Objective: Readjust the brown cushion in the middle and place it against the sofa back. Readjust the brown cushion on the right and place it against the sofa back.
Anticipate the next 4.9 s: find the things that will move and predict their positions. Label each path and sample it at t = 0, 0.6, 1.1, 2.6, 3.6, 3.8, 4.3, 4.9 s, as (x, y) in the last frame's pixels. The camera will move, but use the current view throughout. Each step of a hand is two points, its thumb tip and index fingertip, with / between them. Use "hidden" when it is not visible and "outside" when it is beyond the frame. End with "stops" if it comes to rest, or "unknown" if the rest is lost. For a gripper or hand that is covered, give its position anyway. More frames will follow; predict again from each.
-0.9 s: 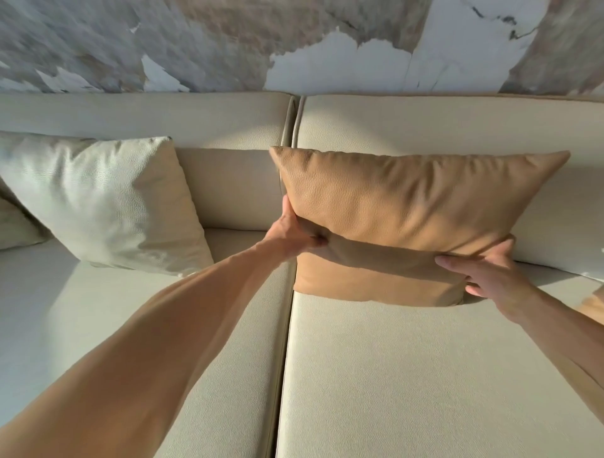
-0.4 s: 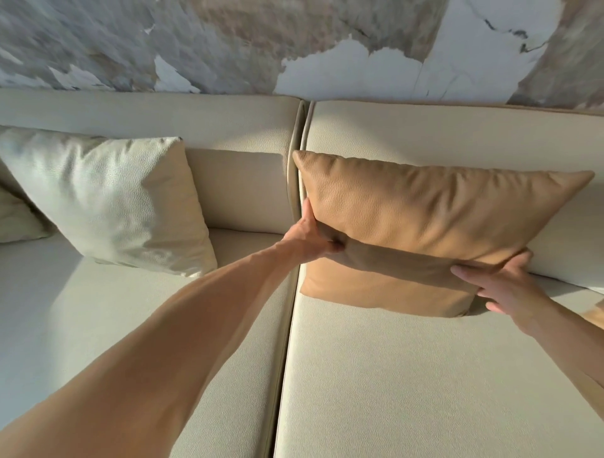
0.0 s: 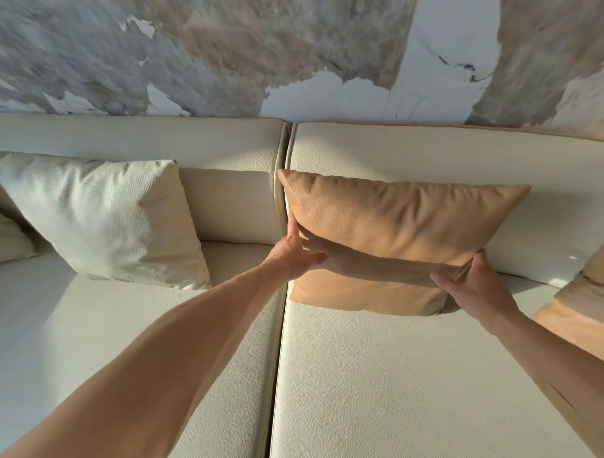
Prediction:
brown leather cushion: (387, 243) (373, 244) stops
brown leather cushion: (580, 307) (580, 307) (580, 307) (580, 307) outside outside outside outside
left hand: (325, 258)/(293, 208) (306, 281)/(286, 181) (509, 421)/(453, 167) unknown
right hand: (427, 273)/(461, 262) (414, 313)/(453, 235) outside unknown

